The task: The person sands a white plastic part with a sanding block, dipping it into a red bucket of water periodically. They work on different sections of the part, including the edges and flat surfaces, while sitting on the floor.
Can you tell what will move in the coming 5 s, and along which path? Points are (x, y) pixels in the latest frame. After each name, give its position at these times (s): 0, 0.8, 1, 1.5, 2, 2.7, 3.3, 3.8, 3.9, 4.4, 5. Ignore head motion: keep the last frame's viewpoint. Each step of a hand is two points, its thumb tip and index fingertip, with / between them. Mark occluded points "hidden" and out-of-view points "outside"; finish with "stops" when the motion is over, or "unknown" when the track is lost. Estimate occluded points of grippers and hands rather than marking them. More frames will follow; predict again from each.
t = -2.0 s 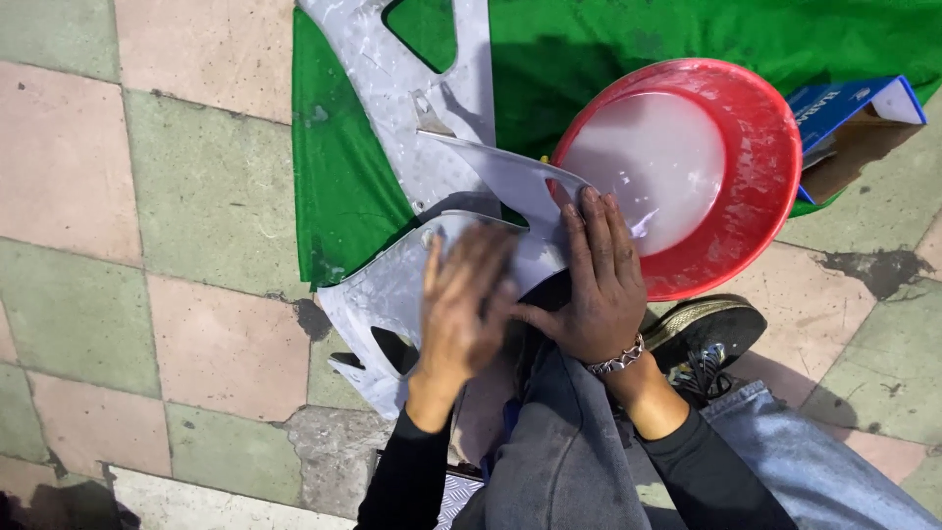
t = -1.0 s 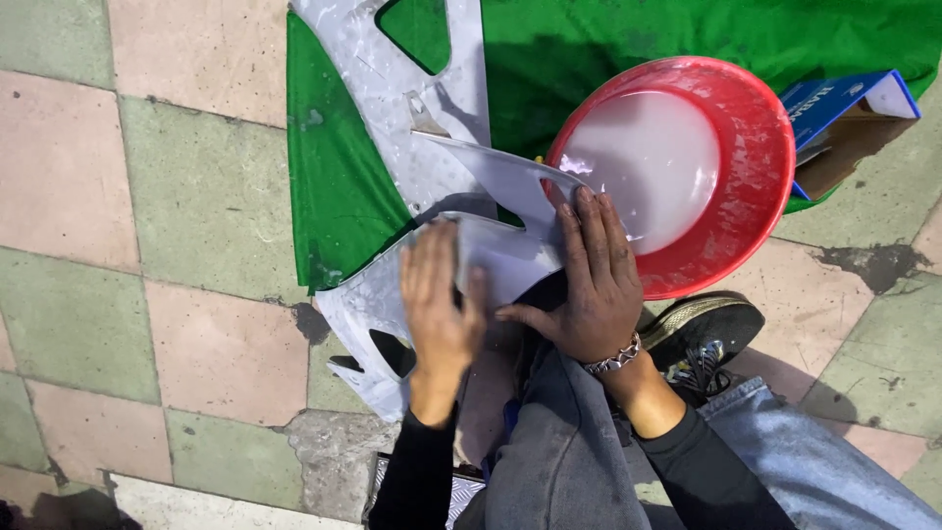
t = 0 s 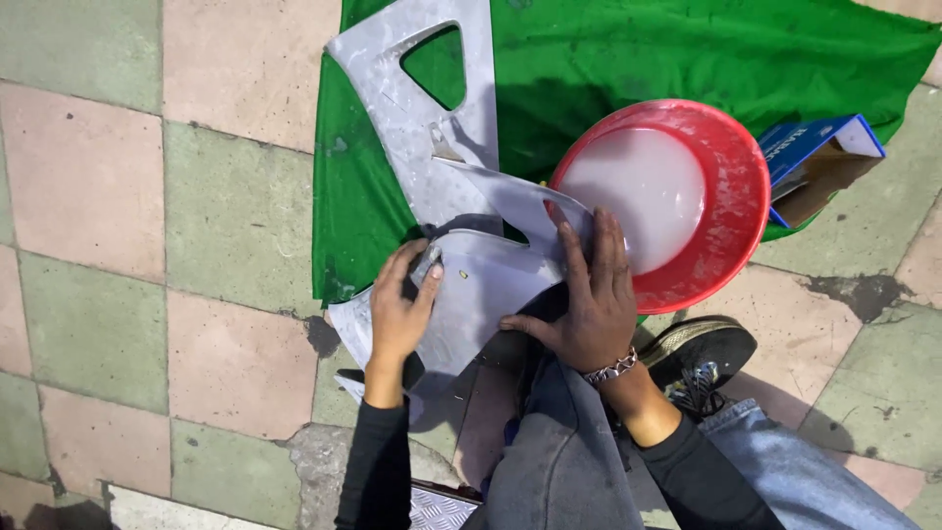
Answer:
white plastic fairing panel: (461, 287) (567, 314) (600, 239) (631, 194) (701, 206) (641, 181) (633, 161) (649, 147) stops
small dark sanding pad: (425, 265) (515, 254) (659, 155) (699, 118) (714, 173) (736, 250) (716, 203) (702, 170) (691, 168) (698, 157) (691, 151)
left hand: (438, 271)/(426, 244) (564, 278)/(561, 237) (677, 213)/(691, 162) (693, 120)/(719, 102) (634, 269)/(640, 257) (715, 303)/(731, 267) (705, 198)/(727, 163) (709, 239)/(717, 218) (688, 224)/(696, 197) (711, 255)/(711, 171) (708, 250)/(709, 173)
right hand: (494, 319)/(564, 225) (751, 286)/(810, 247) (775, 300)/(818, 269) (726, 271)/(756, 264) (796, 252)/(891, 214) (735, 240)/(820, 204) (734, 236)/(807, 197) (728, 233)/(781, 199) (728, 233)/(774, 200) (727, 230)/(773, 196) (738, 230)/(781, 197)

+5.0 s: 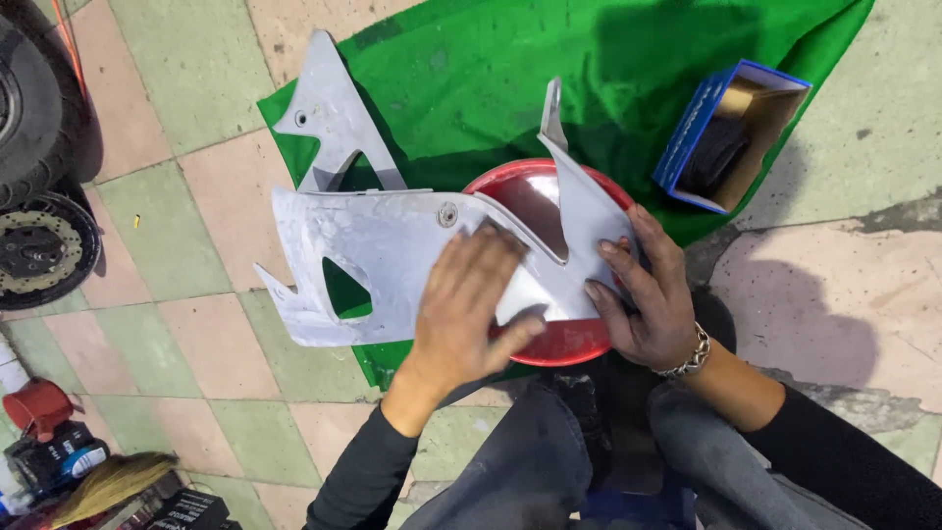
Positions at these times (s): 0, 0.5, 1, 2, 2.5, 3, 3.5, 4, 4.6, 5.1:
small dark sanding pad: (496, 238) (474, 227) (466, 225) (465, 220) (450, 223) (460, 226) (464, 227) (477, 234) (483, 237) (470, 235)
left hand: (553, 322)/(527, 247) (529, 294)/(501, 228) (520, 299)/(496, 235) (493, 274)/(478, 223) (481, 271)/(469, 218) (491, 266)/(480, 210) (495, 262)/(480, 204) (504, 264)/(493, 209) (524, 294)/(515, 238) (502, 270)/(486, 215)

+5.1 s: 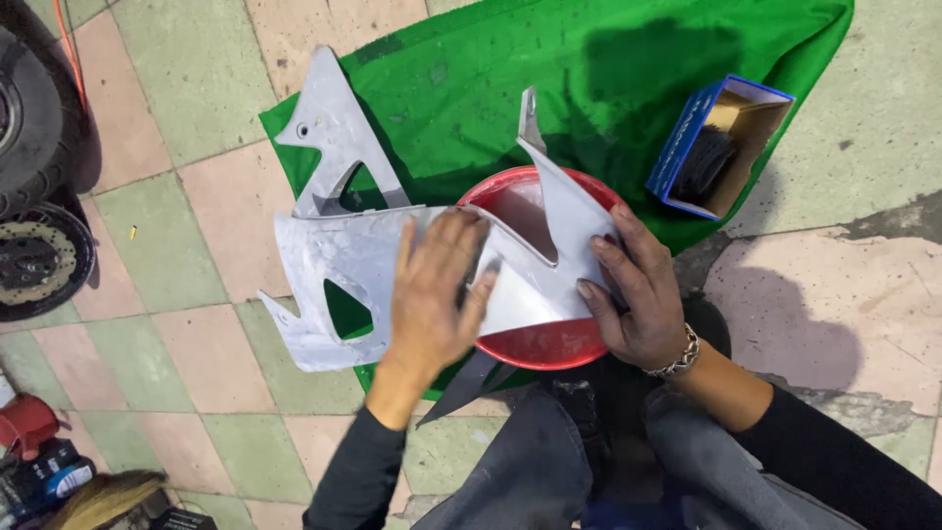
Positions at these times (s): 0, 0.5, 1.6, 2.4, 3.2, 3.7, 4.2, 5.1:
small dark sanding pad: (471, 238) (451, 241) (433, 245) (444, 243) (482, 257) (470, 253) (449, 252) (461, 266)
left hand: (502, 273)/(486, 219) (482, 259)/(457, 210) (478, 247)/(445, 210) (489, 244)/(452, 206) (523, 276)/(491, 226) (503, 264)/(465, 213) (487, 257)/(447, 215) (497, 270)/(459, 227)

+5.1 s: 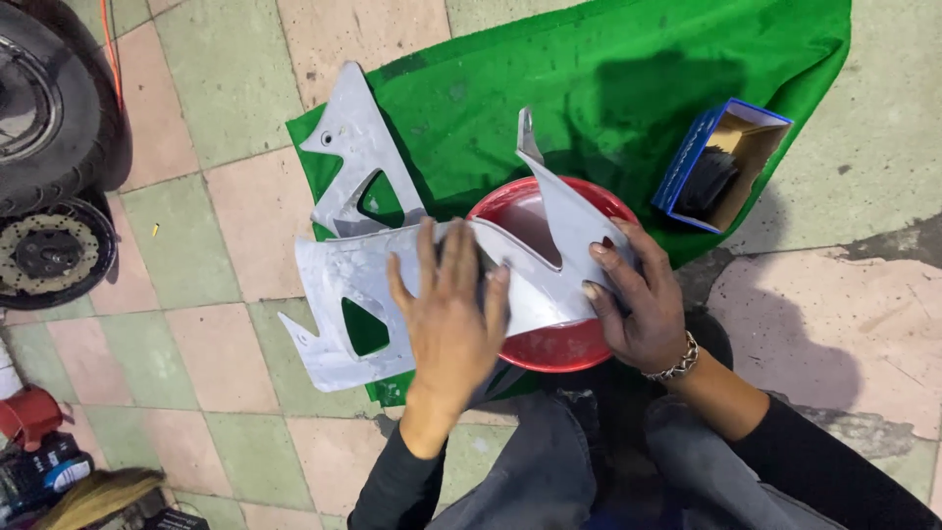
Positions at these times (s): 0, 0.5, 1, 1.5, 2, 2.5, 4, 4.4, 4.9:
white plastic fairing panel: (450, 281) (450, 285) (439, 279) (444, 301) (440, 303) (443, 298) (445, 293) (441, 286) (457, 285)
small dark sanding pad: (474, 265) (520, 292) (458, 258) (446, 247) (450, 259) (462, 270) (441, 219) (461, 216) (485, 213)
left hand: (508, 269)/(473, 228) (560, 328)/(528, 267) (495, 285)/(459, 235) (474, 267)/(459, 234) (505, 322)/(460, 241) (498, 343)/(462, 228) (444, 252)/(437, 221) (579, 250)/(593, 260) (482, 214)/(506, 200)
right hand: (591, 284)/(595, 249) (590, 286)/(596, 252) (594, 286)/(604, 256) (605, 317)/(617, 287) (606, 318)/(618, 287) (603, 317)/(616, 285) (596, 337)/(630, 318) (595, 369)/(611, 325) (617, 335)/(674, 248)

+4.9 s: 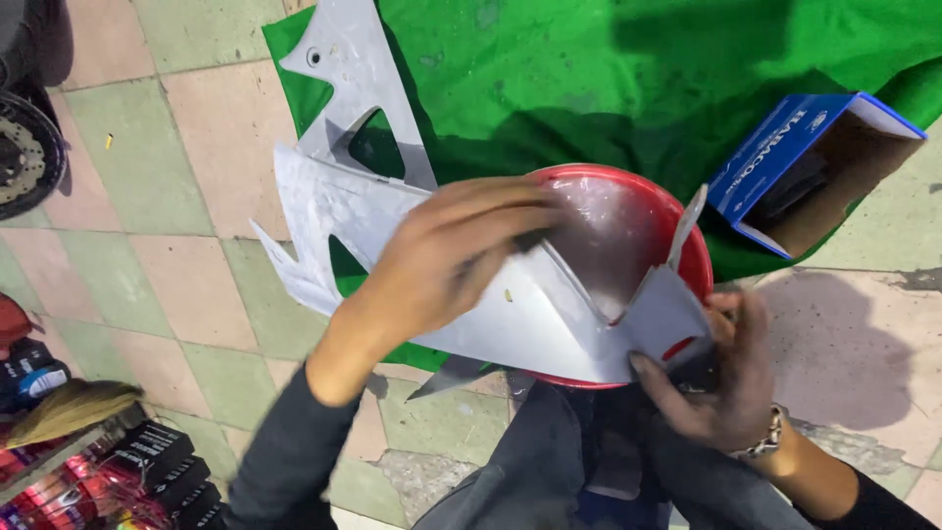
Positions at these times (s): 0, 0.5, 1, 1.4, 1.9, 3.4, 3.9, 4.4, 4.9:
small dark sanding pad: (527, 233) (492, 227) (476, 203) (473, 212) (464, 217) hidden hidden (523, 246) hidden
left hand: (522, 233)/(558, 218) (518, 280)/(522, 246) (499, 237)/(505, 214) (489, 237)/(499, 214) (489, 247)/(515, 232) (555, 295)/(567, 269) (567, 295)/(578, 274) (561, 281)/(573, 263) (567, 296)/(580, 280)
right hand: (645, 363)/(748, 290) (632, 357)/(687, 333) (632, 366)/(691, 323) (631, 370)/(679, 331) (629, 366)/(679, 324) (626, 346)/(698, 298) (625, 345)/(696, 303) (620, 343)/(670, 306) (620, 345)/(680, 300)

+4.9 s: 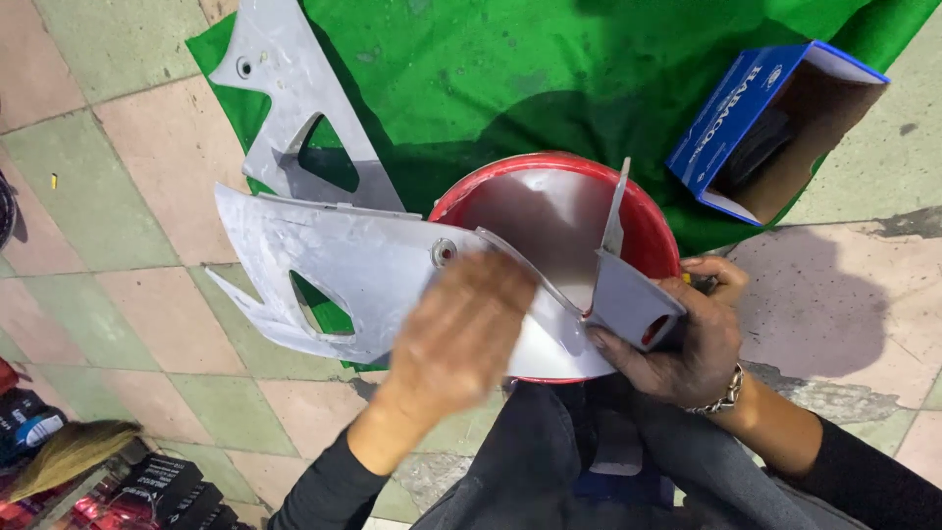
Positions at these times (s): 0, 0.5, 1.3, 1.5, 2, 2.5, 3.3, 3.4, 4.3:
white plastic fairing panel: (431, 294) (431, 296) (437, 318) (437, 318) (440, 315) (440, 321) stops
small dark sanding pad: hidden hidden hidden (549, 336) hidden hidden (506, 323) (506, 321) hidden
left hand: (522, 305)/(535, 284) (534, 316)/(548, 301) (563, 409)/(565, 353) (578, 384)/(581, 354) (524, 335)/(530, 318) (498, 336)/(514, 305) (520, 379)/(532, 341) (526, 385)/(537, 341) (511, 374)/(523, 333)

